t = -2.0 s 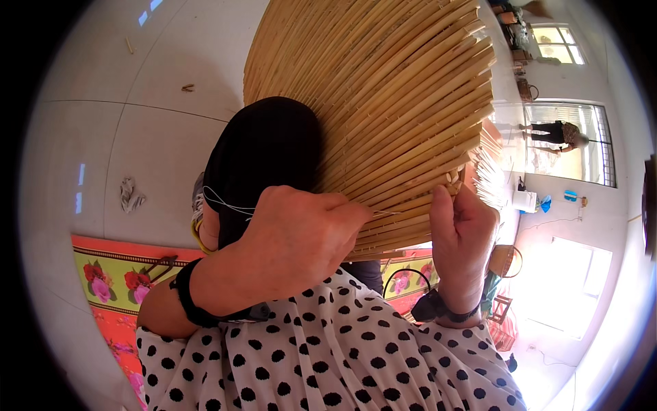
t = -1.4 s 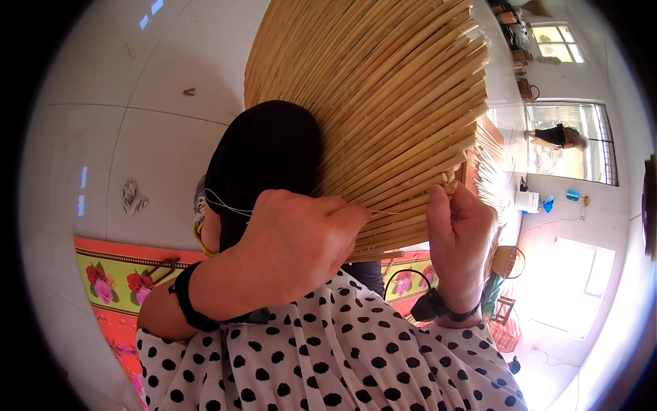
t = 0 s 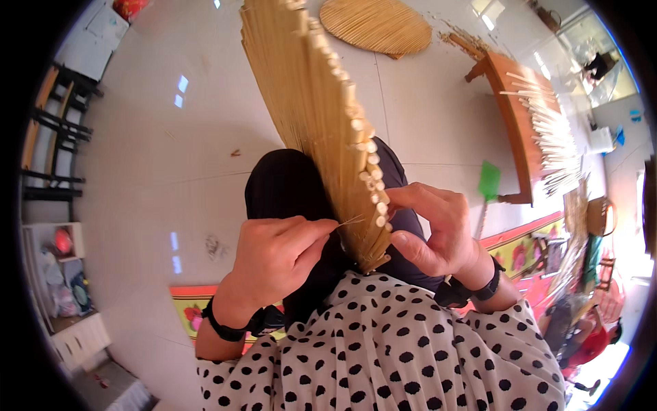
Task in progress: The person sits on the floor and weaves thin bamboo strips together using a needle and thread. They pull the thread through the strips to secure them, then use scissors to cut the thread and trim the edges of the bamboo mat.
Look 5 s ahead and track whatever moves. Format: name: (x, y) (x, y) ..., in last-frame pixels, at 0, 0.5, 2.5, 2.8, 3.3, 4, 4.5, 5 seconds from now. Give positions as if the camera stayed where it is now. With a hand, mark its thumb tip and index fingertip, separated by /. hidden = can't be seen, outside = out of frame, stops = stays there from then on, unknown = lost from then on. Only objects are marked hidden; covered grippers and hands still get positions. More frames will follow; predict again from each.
round bamboo strip mat: (320, 118) (315, 132) (276, 155) (275, 160) (298, 144) (301, 128) (301, 123) (297, 123)
left hand: (318, 235)/(331, 225) (300, 248)/(304, 241) (254, 274)/(245, 263) (251, 270)/(251, 261) (263, 274)/(259, 263) (286, 259)/(280, 241) (281, 253)/(280, 240) (270, 264)/(268, 245)
right hand: (390, 232)/(386, 197) (370, 234)/(366, 208) (347, 267)/(338, 234) (350, 268)/(339, 239) (354, 253)/(345, 222) (354, 252)/(342, 209) stops

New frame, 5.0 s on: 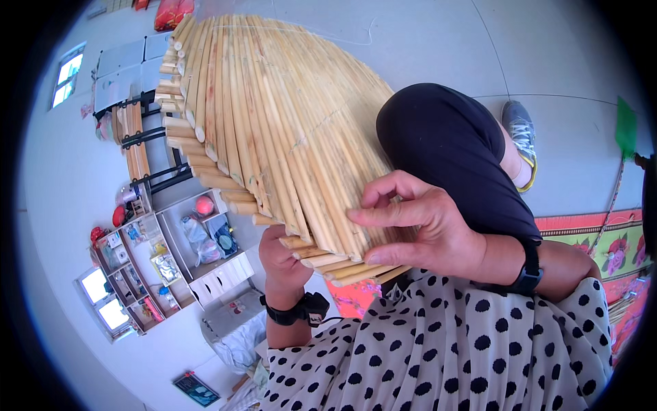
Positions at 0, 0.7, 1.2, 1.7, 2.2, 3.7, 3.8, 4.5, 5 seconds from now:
round bamboo strip mat: (285, 134) (285, 137) (284, 136) (289, 138) (314, 138) (316, 110) (315, 112) (327, 109) (329, 104)
needle with white thread: hidden hidden hidden (315, 241) (369, 224) hidden hidden (350, 231) (352, 232)
left hand: (318, 249)/(315, 233) (324, 248)/(330, 234) (317, 251)/(325, 234) (331, 243)/(343, 224) (356, 231)/(361, 222) (356, 231)/(357, 228) (353, 231)/(353, 230) (347, 238)/(341, 239) (349, 235)/(343, 233)
right hand: (371, 264)/(350, 220) (371, 261)/(351, 219) (371, 263)/(350, 222) (378, 283)/(357, 214) (390, 264)/(393, 198) (389, 213)/(405, 232) (385, 213)/(401, 235) (394, 206)/(415, 224) (399, 206)/(423, 230)

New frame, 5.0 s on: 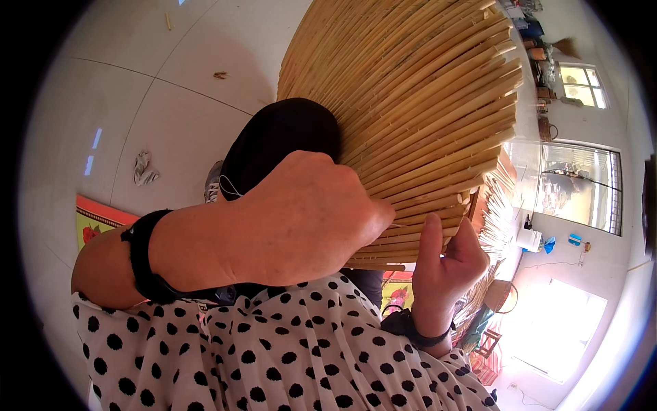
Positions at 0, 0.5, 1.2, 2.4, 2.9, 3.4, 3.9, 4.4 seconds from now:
round bamboo strip mat: (402, 113) (403, 114) (404, 114) (404, 117) (415, 109) (410, 111) (406, 100) (419, 111)
needle with white thread: (396, 225) (399, 225) (409, 226) hidden (374, 221) hidden hidden hidden
left hand: (347, 230)/(346, 226) (348, 228)/(346, 225) (344, 232)/(346, 229) (356, 236)/(356, 232) (344, 221)/(360, 219) (315, 222)/(323, 222) (307, 228)/(310, 221) (269, 230)/(283, 215)
right hand: (427, 216)/(435, 235) (426, 215)/(435, 234) (420, 216)/(435, 244) (418, 216)/(434, 242) (400, 260)/(417, 210) (383, 238)/(395, 208) (372, 239)/(391, 198) (386, 231)/(398, 205)

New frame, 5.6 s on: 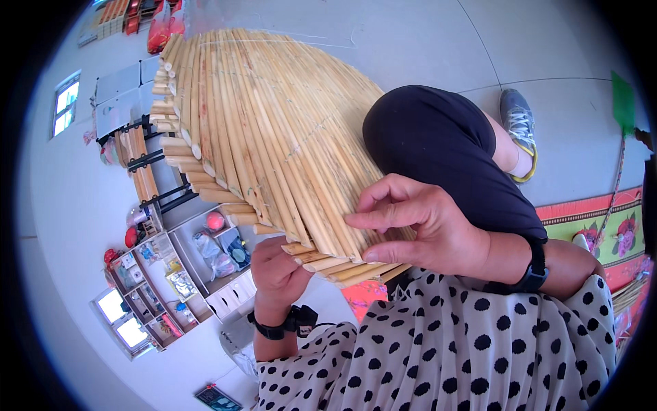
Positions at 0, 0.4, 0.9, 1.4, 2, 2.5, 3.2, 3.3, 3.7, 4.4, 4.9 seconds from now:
left hand: (317, 258)/(314, 248) (315, 256)/(315, 247) (333, 265)/(317, 227) (325, 259)/(318, 228) (316, 263)/(328, 247) (304, 266)/(321, 247) (313, 265)/(323, 247) (314, 266)/(323, 248) (313, 261)/(321, 240) (328, 266)/(317, 224) (308, 264)/(313, 242)

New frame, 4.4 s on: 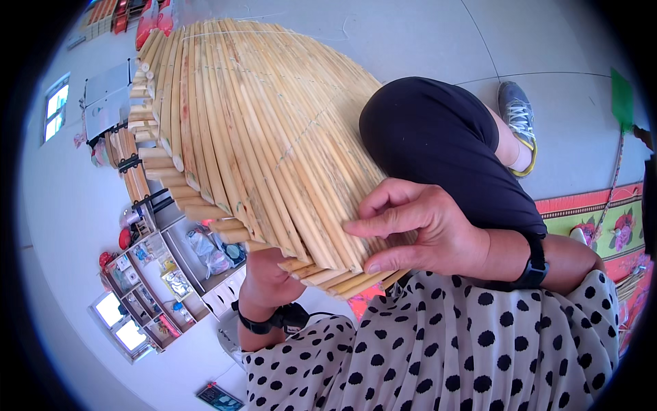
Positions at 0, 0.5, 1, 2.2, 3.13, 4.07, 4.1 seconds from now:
round bamboo strip mat: (263, 144) (262, 143) (264, 144) (271, 141) (327, 151) (252, 32) (247, 42)
needle with white thread: hidden hidden hidden (374, 224) (342, 276) hidden hidden
left hand: (326, 269)/(314, 226) (305, 268)/(310, 245) (313, 269)/(304, 235) (295, 252)/(260, 220) (207, 158)/(189, 157) (367, 122)/(348, 108) (379, 127)/(357, 108)
right hand: (371, 273)/(345, 232) (370, 266)/(346, 230) (372, 274)/(345, 233) (378, 252)/(361, 217) (358, 278)/(347, 272) (295, 113)/(323, 70) (302, 121)/(328, 73)

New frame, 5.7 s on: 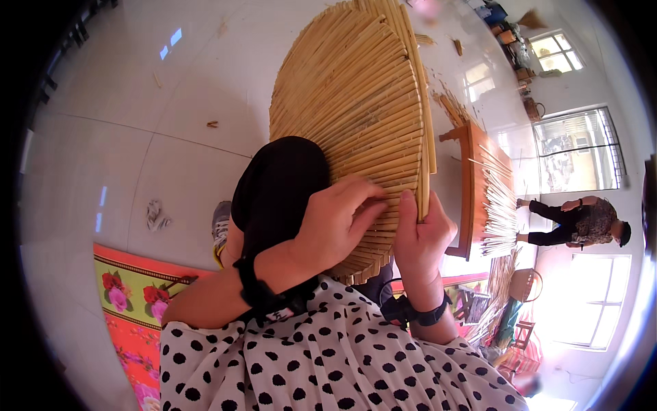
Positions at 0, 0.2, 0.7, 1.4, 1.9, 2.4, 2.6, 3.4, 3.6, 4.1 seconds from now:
round bamboo strip mat: (357, 128) (356, 129) (356, 136) (357, 141) (360, 139) (356, 140) (353, 139) (368, 125) (371, 123) (365, 133)
needle with white thread: hidden hidden (352, 200) (169, 192) (372, 186) (217, 156) (299, 190) (347, 192) (345, 192) (362, 192)
left hand: (380, 208)/(381, 195) (392, 202)/(394, 192) (324, 191)/(321, 184) (112, 165)/(113, 153) (349, 179)/(348, 175) (225, 163)/(224, 137) (363, 202)/(368, 179) (357, 204)/(355, 216) (360, 210)/(356, 217) (346, 188)/(351, 179)
right hand: (404, 193)/(412, 211) (405, 195)/(412, 210) (407, 189)/(412, 209) (399, 190)/(407, 212) (399, 191)/(406, 209) (396, 193)/(403, 210) (394, 193)/(403, 210) (380, 201)/(393, 220) (378, 198)/(393, 218) (372, 211)/(395, 210)

